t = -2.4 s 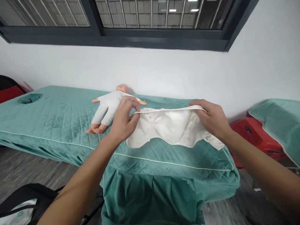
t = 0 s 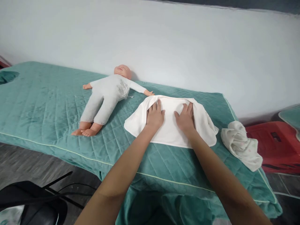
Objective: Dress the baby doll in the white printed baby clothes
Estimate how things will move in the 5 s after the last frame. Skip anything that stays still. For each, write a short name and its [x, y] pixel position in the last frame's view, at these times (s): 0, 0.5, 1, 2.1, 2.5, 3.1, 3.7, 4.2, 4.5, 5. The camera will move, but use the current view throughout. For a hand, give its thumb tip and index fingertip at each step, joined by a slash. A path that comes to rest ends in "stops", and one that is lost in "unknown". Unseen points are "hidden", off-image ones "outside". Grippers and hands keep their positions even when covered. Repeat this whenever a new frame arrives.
white printed baby shirt: [170, 121] [171, 117] [170, 117] [172, 116] [173, 116] [175, 115] [176, 115] [177, 116] [184, 117] [181, 116]
left hand: [163, 110]/[158, 100] [165, 104]/[161, 95] [165, 103]/[161, 96] [167, 111]/[159, 104] [166, 120]/[162, 113] [137, 118]/[131, 114] [135, 116]/[133, 116] [134, 114]/[133, 114] [160, 129]/[161, 127] [139, 111]/[138, 105]
right hand: [177, 112]/[183, 104] [177, 108]/[186, 99] [177, 107]/[185, 99] [174, 114]/[181, 107] [173, 128]/[180, 118] [155, 104]/[157, 97] [156, 109]/[156, 103] [153, 112]/[155, 106] [168, 103]/[165, 99] [164, 105]/[165, 100]

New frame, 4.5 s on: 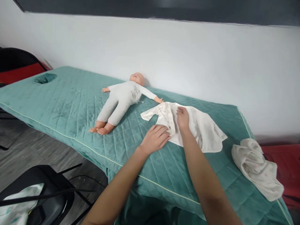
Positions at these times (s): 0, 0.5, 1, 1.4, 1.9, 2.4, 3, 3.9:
white printed baby shirt: [191, 126] [189, 125] [193, 124] [193, 125] [193, 124] [183, 128] [188, 126] [185, 125]
left hand: [166, 136]/[167, 134] [148, 115]/[147, 110] [138, 107]/[143, 101] [142, 109]/[140, 105] [138, 107]/[142, 104] [172, 143]/[172, 132] [146, 122]/[145, 118] [155, 124]/[157, 120]
right hand: [176, 111]/[174, 107] [172, 113]/[174, 108] [177, 112]/[178, 108] [177, 114]/[179, 110] [176, 114]/[178, 110] [177, 114]/[177, 111] [171, 112]/[168, 108] [163, 111]/[163, 107]

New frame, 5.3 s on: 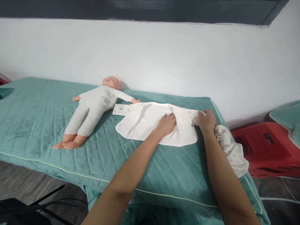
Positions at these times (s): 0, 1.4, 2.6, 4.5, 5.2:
white printed baby shirt: [156, 121] [156, 121] [156, 121] [130, 121] [130, 121]
baby doll: [97, 102] [97, 102] [97, 102] [93, 95] [160, 120]
left hand: [176, 122]/[179, 118] [177, 150]/[177, 141] [154, 141]/[160, 134] [77, 95]/[91, 99] [148, 119]/[151, 119]
right hand: [200, 112]/[202, 112] [184, 115]/[182, 114] [178, 139]/[174, 138] unknown

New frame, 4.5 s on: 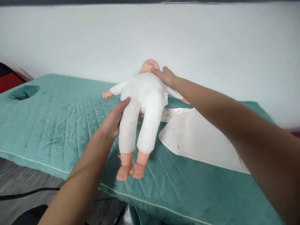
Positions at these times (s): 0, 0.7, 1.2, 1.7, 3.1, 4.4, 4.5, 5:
white printed baby shirt: [202, 139] [202, 139] [191, 141] [194, 137] [189, 132] [206, 121] [211, 127] [206, 128]
baby doll: [144, 99] [220, 131] [219, 132] hidden [224, 135] [216, 130] [217, 130] [212, 132]
left hand: [130, 99]/[139, 102] [220, 132]/[210, 128] [186, 122]/[186, 119] [180, 114]/[181, 116] [178, 117]/[173, 115] [243, 141]/[233, 136] [251, 157]/[243, 150] [194, 149]/[200, 144]

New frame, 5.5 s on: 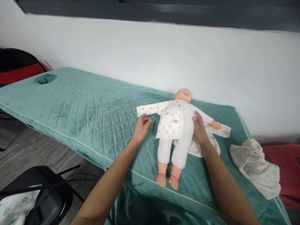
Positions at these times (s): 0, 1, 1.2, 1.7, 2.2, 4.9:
white printed baby shirt: [173, 120] [171, 120] [170, 120] [169, 124] [171, 111] [189, 116]
baby doll: [177, 123] [175, 123] [174, 123] [174, 122] [172, 118] [174, 124]
left hand: [151, 120]/[148, 115] [139, 105]/[136, 101] [151, 105]/[151, 100] [188, 107]/[189, 102] [206, 123]/[210, 124] [191, 116]/[195, 115]
right hand: [193, 117]/[195, 111] [192, 117]/[194, 110] [192, 117]/[194, 110] [190, 118]/[191, 109] [188, 122]/[187, 111] [201, 121]/[199, 109]

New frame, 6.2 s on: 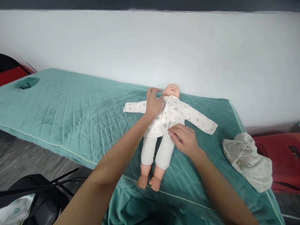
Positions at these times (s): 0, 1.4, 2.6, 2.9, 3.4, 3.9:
baby doll: [165, 122] [166, 124] [166, 124] [166, 124] [170, 116] [170, 117]
left hand: [159, 100]/[161, 94] [145, 138]/[148, 137] [137, 127]/[139, 122] [146, 112]/[154, 112] [156, 103]/[161, 103] unknown
right hand: [171, 134]/[168, 133] [184, 143]/[186, 138] [194, 135]/[187, 135] [184, 119]/[179, 120] [190, 108]/[184, 110] [192, 112]/[191, 109]

